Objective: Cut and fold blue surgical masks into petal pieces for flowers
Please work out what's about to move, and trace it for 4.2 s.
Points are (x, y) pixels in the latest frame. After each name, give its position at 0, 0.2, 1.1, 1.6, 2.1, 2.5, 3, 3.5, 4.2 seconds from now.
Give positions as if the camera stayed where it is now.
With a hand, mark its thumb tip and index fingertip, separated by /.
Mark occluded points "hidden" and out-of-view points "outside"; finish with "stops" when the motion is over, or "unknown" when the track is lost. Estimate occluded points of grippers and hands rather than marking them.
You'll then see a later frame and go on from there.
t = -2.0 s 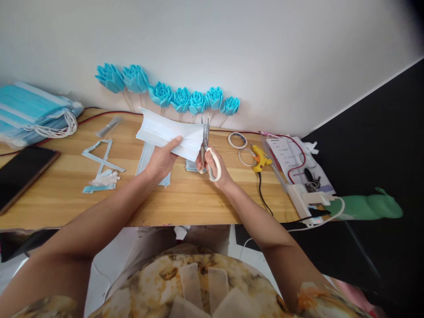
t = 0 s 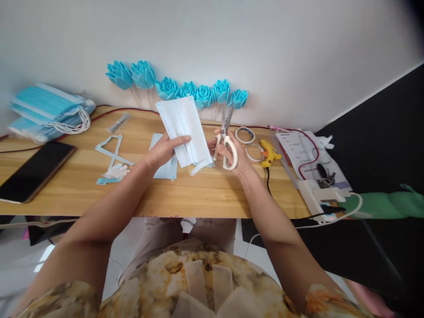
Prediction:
white-handled scissors: (225, 138) (216, 145) (230, 136) (237, 133) (230, 136) (230, 136) (226, 138) (221, 141) (235, 134)
pale blue pleated mask sheet: (184, 131) (191, 135) (203, 119) (209, 141) (201, 150) (199, 153) (198, 163) (195, 167) (203, 157)
left hand: (191, 137)/(191, 129) (197, 146)/(197, 136) (186, 133)/(187, 127) (197, 141)/(198, 137) (189, 131)/(187, 141) (189, 132)/(187, 141) (201, 142)/(197, 149) (204, 147)/(197, 155) (205, 167)/(198, 166)
right hand: (214, 146)/(215, 134) (203, 155)/(206, 141) (215, 141)/(220, 129) (222, 137)/(225, 130) (216, 143)/(216, 133) (217, 139)/(216, 131) (212, 143)/(214, 135) (205, 149)/(211, 135) (220, 136)/(224, 128)

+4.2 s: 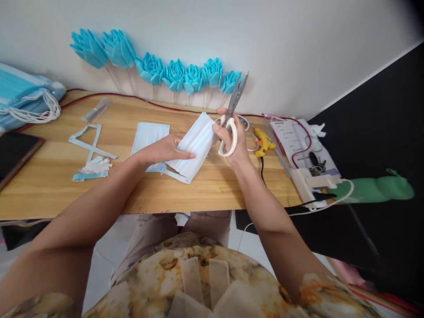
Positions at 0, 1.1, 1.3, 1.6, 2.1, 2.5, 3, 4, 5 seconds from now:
white-handled scissors: (229, 120) (209, 133) (210, 131) (211, 130) (215, 126) (195, 141) stops
pale blue pleated mask sheet: (195, 147) (170, 106) (169, 104) (163, 97) (148, 84) (127, 53) (152, 80) (154, 90) (154, 92)
left hand: (197, 158)/(190, 157) (186, 123)/(187, 118) (185, 125)/(182, 116) (182, 121)/(175, 111) (169, 108)/(162, 104) (156, 80)/(147, 77) (171, 107)/(163, 108) (171, 112)/(162, 105) (170, 112)/(160, 106)
right hand: (212, 122)/(217, 114) (191, 141)/(199, 126) (194, 139)/(199, 124) (197, 138)/(202, 123) (204, 126)/(202, 122) (193, 143)/(181, 141) (191, 141)/(181, 137) (188, 141)/(183, 140) (187, 142)/(183, 140)

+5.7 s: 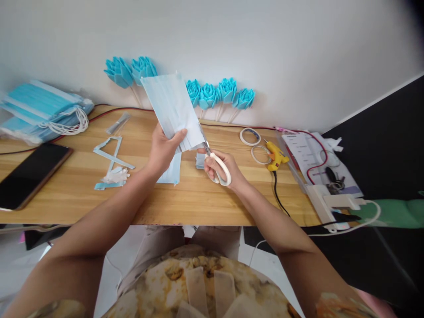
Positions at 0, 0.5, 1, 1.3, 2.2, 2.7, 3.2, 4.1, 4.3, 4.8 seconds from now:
pale blue pleated mask sheet: (174, 111) (172, 110) (183, 117) (182, 117) (182, 119) (183, 119) (183, 119) (184, 126) (186, 128) (188, 129)
left hand: (188, 129)/(178, 120) (193, 134)/(182, 125) (197, 137)/(189, 127) (196, 138)/(185, 123) (195, 138)/(186, 123) (195, 138)/(185, 124) (196, 138)/(185, 123) (197, 138)/(186, 128) stops
right hand: (202, 158)/(197, 152) (202, 161)/(195, 153) (204, 158)/(203, 161) (204, 158)/(203, 161) (205, 157)/(206, 164) (204, 156)/(206, 164) (203, 156)/(206, 164) (203, 162)/(202, 163) (203, 160)/(202, 160) (203, 161)/(202, 159)

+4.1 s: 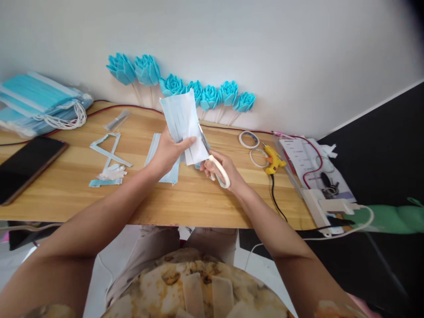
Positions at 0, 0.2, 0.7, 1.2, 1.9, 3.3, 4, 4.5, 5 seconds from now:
pale blue pleated mask sheet: (185, 125) (187, 127) (188, 129) (189, 130) (188, 130) hidden (192, 139) stops

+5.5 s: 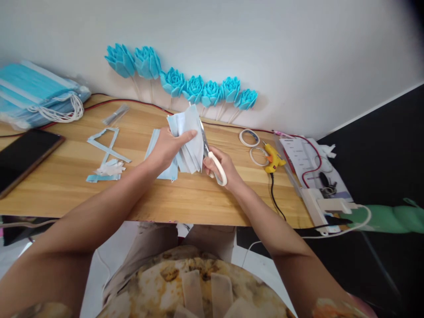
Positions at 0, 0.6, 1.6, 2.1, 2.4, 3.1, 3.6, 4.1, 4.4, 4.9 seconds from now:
pale blue pleated mask sheet: (187, 139) (194, 147) (195, 148) (195, 148) (195, 148) (192, 152) (192, 153) (193, 156) stops
left hand: (198, 129)/(191, 130) (201, 132)/(196, 139) (198, 133)/(195, 135) (198, 132)/(196, 134) (197, 130)/(194, 133) (200, 133)/(195, 136) (202, 134)/(196, 137) (205, 138)/(198, 143) stops
right hand: (201, 158)/(204, 161) (202, 156)/(200, 155) (205, 155)/(203, 158) (204, 157)/(207, 160) (204, 155)/(207, 160) (205, 154)/(201, 155) stops

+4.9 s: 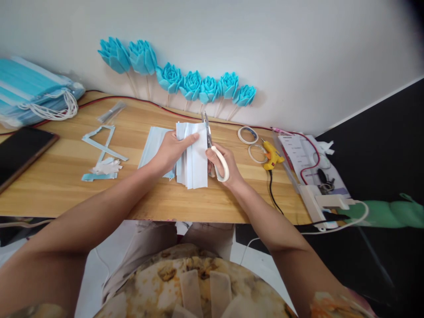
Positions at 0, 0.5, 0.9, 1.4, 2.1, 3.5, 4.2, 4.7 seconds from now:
white-handled scissors: (211, 147) (212, 147) (212, 147) (212, 147) (224, 142) (234, 154) (238, 137) (245, 133)
pale blue pleated mask sheet: (192, 154) (192, 154) (191, 154) (189, 152) (183, 128) (156, 131) (193, 141) (202, 133)
left hand: (202, 134)/(195, 140) (202, 134)/(195, 140) (201, 134)/(195, 140) (199, 133)/(195, 137) (173, 109)/(181, 104) (160, 110)/(168, 115) (186, 113)/(196, 119) (188, 121)/(189, 123)
right hand: (204, 150)/(207, 159) (204, 150)/(208, 159) (203, 151)/(208, 159) (205, 149)/(207, 158) (225, 131)/(209, 137) (234, 160)/(215, 151) (219, 138)/(226, 130) (227, 131)/(235, 125)

